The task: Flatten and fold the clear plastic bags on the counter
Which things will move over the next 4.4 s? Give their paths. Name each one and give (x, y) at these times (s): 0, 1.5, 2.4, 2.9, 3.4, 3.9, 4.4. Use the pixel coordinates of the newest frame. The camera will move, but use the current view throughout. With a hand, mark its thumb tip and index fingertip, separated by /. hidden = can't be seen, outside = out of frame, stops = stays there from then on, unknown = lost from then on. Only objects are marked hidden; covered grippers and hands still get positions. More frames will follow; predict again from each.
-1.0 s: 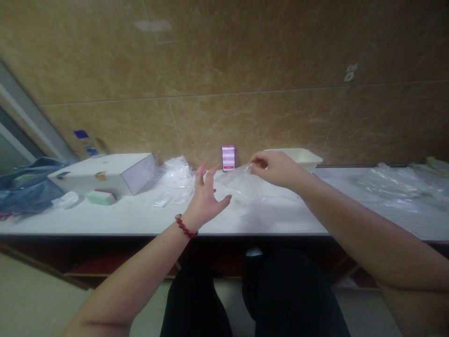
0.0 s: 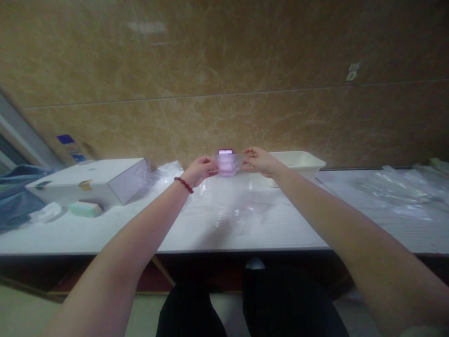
clear plastic bag: (228, 192) (233, 202) (232, 212) (231, 209) (236, 213) (242, 212) (241, 214)
left hand: (219, 165)/(213, 164) (219, 214)/(220, 211) (213, 227)/(214, 223) (218, 214)/(219, 213) (236, 227)/(235, 210) (240, 211)/(241, 198) (240, 195)/(239, 187)
right hand: (245, 161)/(244, 154) (251, 210)/(243, 205) (255, 233)/(245, 228) (246, 225)/(239, 217) (246, 216)/(246, 205) (253, 200)/(253, 194) (251, 181)/(242, 182)

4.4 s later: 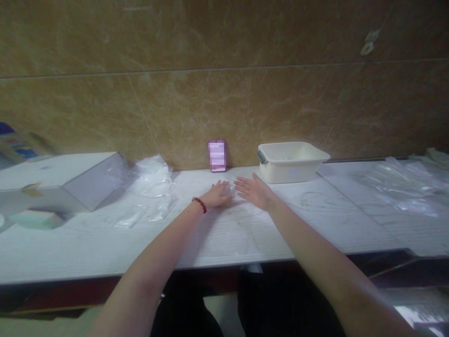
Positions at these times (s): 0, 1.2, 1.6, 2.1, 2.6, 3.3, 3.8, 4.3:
clear plastic bag: (235, 217) (232, 221) (230, 218) (227, 219) (224, 221) (222, 220) (224, 222) (225, 224)
left hand: (234, 195)/(233, 184) (214, 184)/(240, 181) (200, 179)/(208, 175) (197, 208)/(196, 210) (204, 209)/(203, 198) (208, 214)/(206, 194) (211, 215)/(207, 196) (209, 211)/(208, 198)
right hand: (247, 178)/(237, 178) (223, 197)/(220, 181) (245, 185)/(242, 180) (242, 192)/(242, 191) (219, 206)/(221, 206) (221, 201)/(224, 201) (223, 208)/(227, 207) (223, 215)/(223, 214)

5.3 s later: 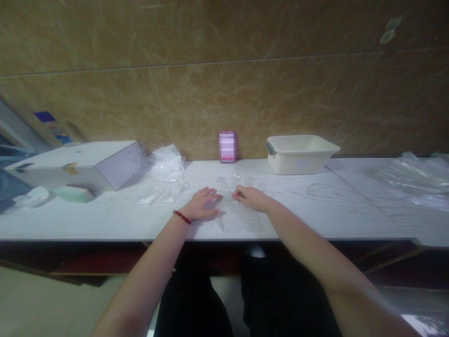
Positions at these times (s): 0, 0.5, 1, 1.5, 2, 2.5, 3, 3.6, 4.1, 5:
left hand: (218, 213)/(221, 197) (216, 221)/(219, 203) (206, 222)/(212, 208) (211, 213)/(217, 214) (223, 192)/(222, 195) (231, 200)/(228, 206) (219, 210)/(219, 216) (220, 182)/(217, 190) (219, 178)/(215, 184) (218, 175)/(215, 185)
right hand: (235, 198)/(235, 197) (234, 199)/(233, 199) (234, 200)/(234, 199) (235, 200)/(234, 199) (242, 188)/(241, 190) (272, 181)/(272, 184) (270, 183)/(269, 186) (277, 184)/(279, 186) (268, 184)/(269, 184) (261, 183)/(261, 181)

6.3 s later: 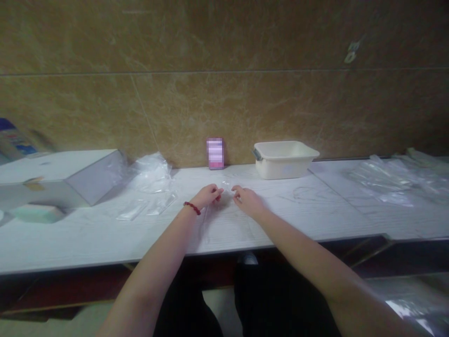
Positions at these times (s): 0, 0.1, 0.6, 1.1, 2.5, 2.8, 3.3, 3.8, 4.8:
clear plastic bag: (224, 212) (225, 212) (226, 211) (227, 210) (227, 211) (226, 210) (224, 210) (224, 219) (226, 189)
left hand: (224, 189)/(219, 196) (228, 188)/(222, 193) (224, 197)/(223, 194) (227, 196)/(223, 193) (223, 198)/(224, 198) (221, 196)/(222, 195) (201, 205)/(202, 206) (192, 246)/(198, 237) (214, 192)/(213, 186)
right hand: (236, 198)/(232, 191) (235, 198)/(231, 191) (243, 203)/(242, 193) (245, 201)/(240, 195) (241, 202)/(240, 195) (242, 190)/(241, 187) (245, 221)/(240, 216) (254, 247)/(248, 241) (243, 175)/(240, 178)

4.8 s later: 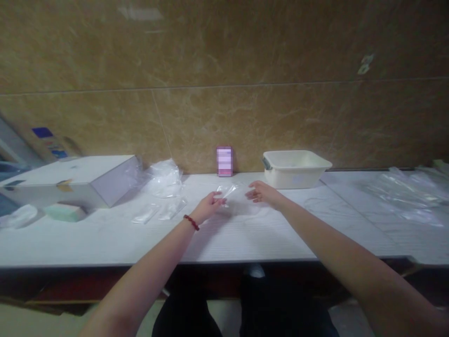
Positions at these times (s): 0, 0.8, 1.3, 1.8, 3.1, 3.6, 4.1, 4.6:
left hand: (223, 201)/(222, 194) (226, 187)/(225, 190) (224, 184)/(225, 182) (226, 183)/(227, 180) (222, 188)/(221, 182) (225, 187)/(222, 180) (238, 208)/(240, 206) (237, 206)/(241, 200)
right hand: (252, 185)/(249, 188) (245, 188)/(249, 182) (246, 182)/(251, 179) (245, 185)/(249, 180) (248, 189)/(246, 177) (254, 184)/(253, 182) (249, 210)/(244, 199) (248, 202)/(244, 201)

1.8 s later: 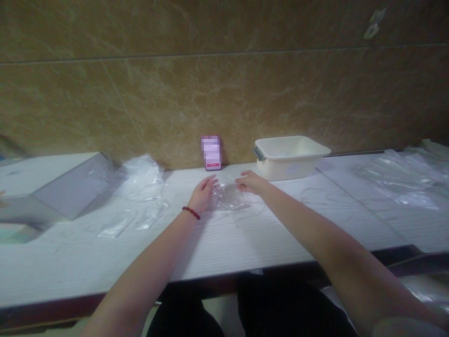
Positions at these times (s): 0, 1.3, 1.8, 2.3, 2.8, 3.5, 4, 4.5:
clear plastic bag: (227, 194) (226, 192) (227, 193) (229, 195) (227, 195) (211, 172) (216, 179) (225, 188)
left hand: (213, 180)/(215, 176) (210, 185)/(208, 178) (212, 184)/(209, 176) (228, 208)/(231, 205) (228, 205)/(232, 197) (195, 173)/(204, 175) (200, 177)/(210, 175) (213, 188)/(221, 184)
right hand: (235, 181)/(240, 173) (239, 184)/(236, 171) (246, 177)/(245, 175) (241, 210)/(235, 197) (240, 200)/(235, 199) (239, 171)/(235, 171) (245, 171)/(233, 179) (236, 186)/(233, 182)

